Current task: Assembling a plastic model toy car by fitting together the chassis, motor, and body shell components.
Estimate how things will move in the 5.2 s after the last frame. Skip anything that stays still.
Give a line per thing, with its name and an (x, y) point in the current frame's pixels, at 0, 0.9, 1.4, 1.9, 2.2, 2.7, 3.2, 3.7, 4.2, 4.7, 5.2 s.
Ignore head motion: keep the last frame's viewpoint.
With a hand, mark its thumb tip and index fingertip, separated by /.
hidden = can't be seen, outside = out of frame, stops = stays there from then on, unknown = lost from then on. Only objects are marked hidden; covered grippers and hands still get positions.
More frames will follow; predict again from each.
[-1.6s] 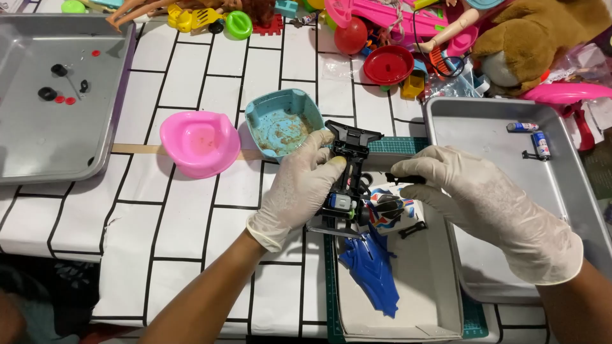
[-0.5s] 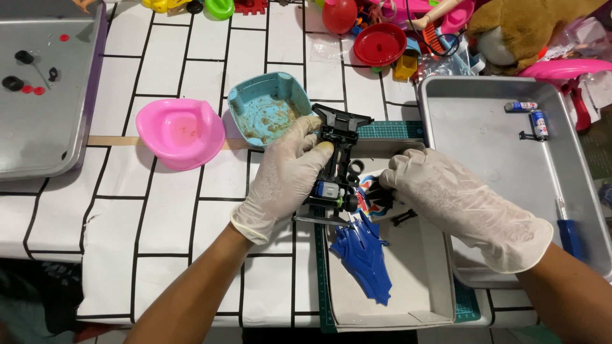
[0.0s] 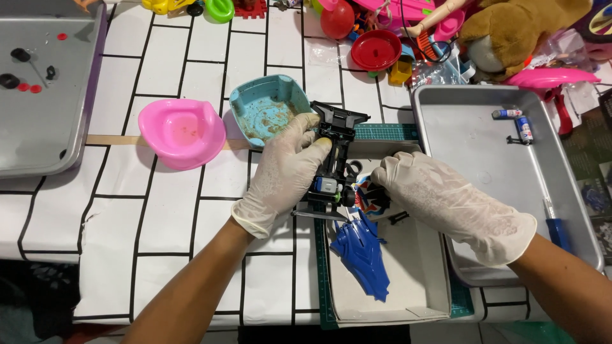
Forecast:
black toy car chassis: (332, 162) (329, 158) (331, 162) (334, 162) (335, 163) (337, 166) (338, 168) (349, 188) stops
small black plastic cover: hidden (378, 195) (380, 201) (376, 204) (375, 202) (379, 203) (382, 199) (352, 155) (350, 156) (350, 152) (352, 150)
left hand: (327, 142)/(324, 119) (318, 137)/(323, 113) (324, 138)/(326, 114) (326, 141)/(328, 115) (330, 142)/(331, 121) (331, 142)/(333, 121) (333, 144)/(332, 119) (347, 165)/(353, 138) (347, 154)/(348, 134) (345, 148)/(348, 143) (346, 147)/(350, 157)
right hand: (394, 190)/(388, 184) (398, 207)/(381, 185) (395, 217)/(384, 191) (389, 207)/(389, 200) (384, 209)/(384, 196) (391, 207)/(389, 196) (396, 210)/(396, 195) (359, 161)/(363, 150) (364, 162)/(355, 149) (363, 163)/(353, 152) (366, 150)/(356, 148)

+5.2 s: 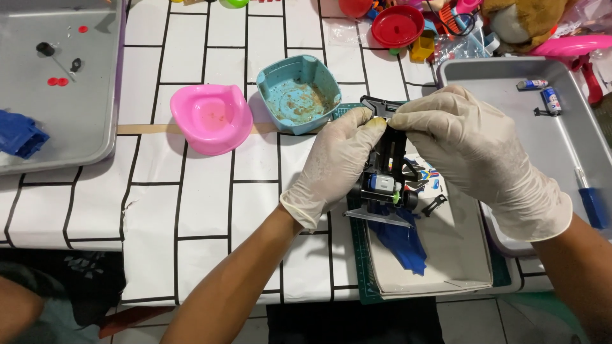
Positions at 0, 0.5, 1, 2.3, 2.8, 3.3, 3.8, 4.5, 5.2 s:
left hand: (383, 119)/(385, 131) (380, 122)/(373, 141) (382, 123)/(383, 138) (382, 126)/(373, 148) (383, 122)/(367, 145) (385, 122)/(376, 145) (380, 119)/(372, 140) (383, 123)/(374, 141) (386, 137)/(395, 112)
right hand: (405, 121)/(395, 118) (395, 134)/(390, 125) (409, 133)/(410, 84) (400, 132)/(398, 115) (414, 127)/(401, 108) (412, 126)/(410, 108) (394, 144)/(402, 107) (398, 139)/(399, 114) (405, 124)/(412, 107)

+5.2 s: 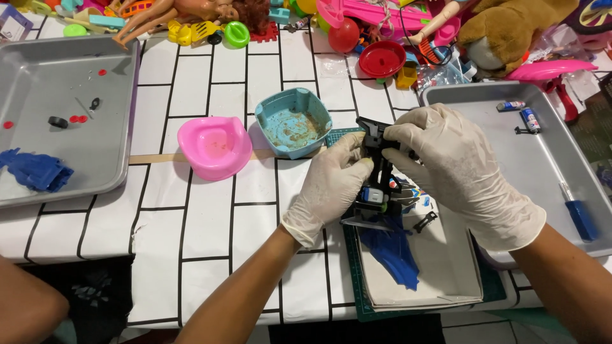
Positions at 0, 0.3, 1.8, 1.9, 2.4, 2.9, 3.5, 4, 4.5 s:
black toy car chassis: (375, 174) (375, 172) (335, 139) (337, 144) (367, 176) (374, 178) (378, 171) (394, 178) (395, 177)
left hand: (370, 160)/(378, 136) (366, 158)/(372, 134) (326, 123)/(316, 97) (329, 122)/(325, 102) (359, 144)/(359, 139) (366, 148)/(369, 145) (369, 146)/(368, 145) (389, 167)/(375, 152) (390, 169)/(373, 151)
right hand: (387, 147)/(391, 132) (395, 139)/(392, 124) (376, 175)/(372, 167) (391, 164)/(390, 164) (419, 147)/(413, 133) (417, 146)/(412, 138) (425, 154)/(429, 131) (423, 149)/(424, 144) (422, 156)/(422, 147)

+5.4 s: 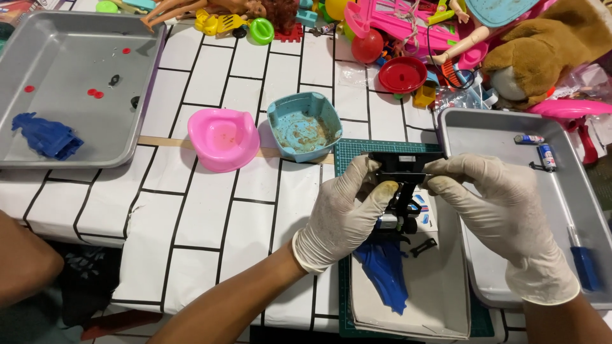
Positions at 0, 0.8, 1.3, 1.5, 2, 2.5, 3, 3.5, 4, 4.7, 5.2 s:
black toy car chassis: (394, 198) (355, 167) (365, 176) (367, 175) (379, 187) (382, 191) (386, 195) (359, 173) (350, 163) (404, 143) (407, 160)
black wheel hub: hidden hidden hidden hidden (418, 168) (415, 171) (414, 183) (388, 143) (371, 125) (376, 107) hidden
left hand: (393, 186)/(381, 171) (354, 136)/(337, 125) (365, 148)/(351, 140) (367, 150)/(353, 140) (375, 163)/(364, 148) (379, 168)/(368, 154) (382, 173)/(372, 161) (355, 142)/(347, 128) (339, 134)/(336, 126) (366, 156)/(362, 109) (377, 185)/(389, 163)
right hand: (431, 183)/(433, 167) (403, 191)/(402, 178) (394, 185)/(397, 180) (397, 190)/(397, 182) (426, 179)/(427, 131) (424, 178)/(421, 134) (419, 181)/(419, 143) (421, 181)/(428, 163) (427, 183)/(418, 167) (488, 150)/(464, 149) (489, 122)/(473, 113)

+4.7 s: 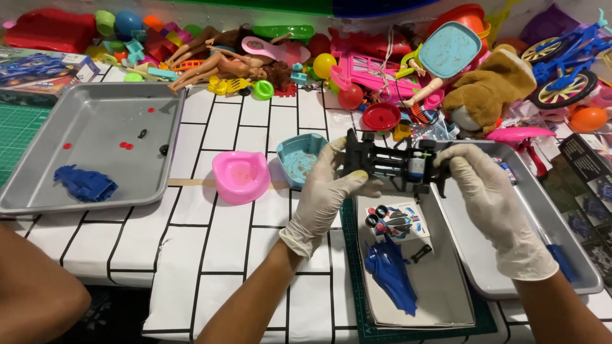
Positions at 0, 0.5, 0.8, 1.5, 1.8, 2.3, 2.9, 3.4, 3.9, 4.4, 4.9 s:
black toy car chassis: (392, 162) (397, 176) (367, 146) (377, 152) (378, 153) (356, 139) (368, 150) (371, 151) (371, 154) (363, 147) (401, 181)
black wheel hub: (368, 138) hidden hidden hidden hidden hidden hidden hidden hidden hidden (437, 204)
black wheel hub: (413, 181) (413, 176) (413, 172) (398, 184) (399, 186) (378, 171) (390, 182) (393, 185) (393, 188) (389, 177) (431, 154)
black rubber tire: (382, 211) (382, 211) (382, 211) hidden hidden hidden (398, 180) (401, 185) (394, 188) (390, 177) (431, 152)
left hand: (366, 173)/(357, 140) (376, 197)/(383, 180) (366, 174)/(356, 150) (372, 183)/(358, 158) (374, 185)/(362, 158) (359, 170)/(346, 142) (368, 183)/(348, 153) (371, 187)/(348, 154) (372, 189)/(349, 156) (370, 180)/(347, 150) (299, 153)/(359, 155)
right hand: (454, 161)/(437, 164) (450, 141)/(438, 136) (413, 181)/(411, 164) (399, 194)/(401, 178) (399, 195)/(404, 180) (394, 202)/(382, 183) (398, 193)/(394, 171) (400, 194)/(397, 177) (397, 198)/(400, 180) (389, 186)/(385, 164) (439, 159)/(427, 142)

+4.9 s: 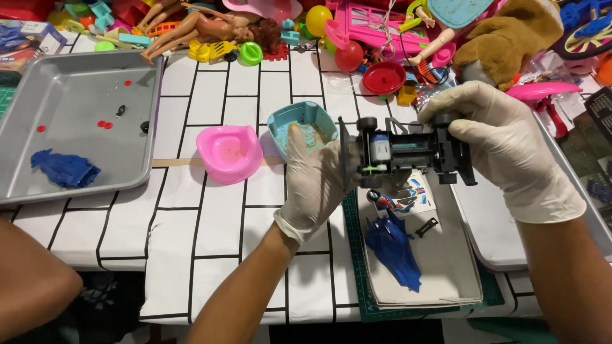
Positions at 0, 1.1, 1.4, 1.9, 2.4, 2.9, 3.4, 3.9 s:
black toy car chassis: (406, 153) (348, 160) (344, 162) (368, 172) (372, 175) (374, 181) stops
black wheel hub: (447, 178) (372, 130) (367, 131) (396, 149) (398, 152) stops
black wheel hub: (443, 120) hidden hidden (344, 147) (346, 152) (346, 156) (346, 149) (344, 154)
black rubber tire: (443, 118) hidden hidden (344, 147) (346, 152) (346, 156) (346, 149) (344, 154)
black rubber tire: (373, 196) hidden hidden (403, 151) (404, 152) (400, 155) stops
left hand: (290, 125)/(358, 125) (348, 138)/(345, 121) (352, 133)/(340, 116) (369, 144)/(365, 139) (371, 154)/(336, 127) (374, 157)/(339, 130) (361, 153)/(335, 129) (364, 161)/(333, 140)
right hand: (452, 126)/(438, 105) (417, 138)/(409, 134) (387, 201)/(369, 181) (403, 164)/(401, 141) (406, 164)/(410, 143) (398, 163)/(403, 145) (408, 158)/(409, 149) (402, 153)/(400, 157)

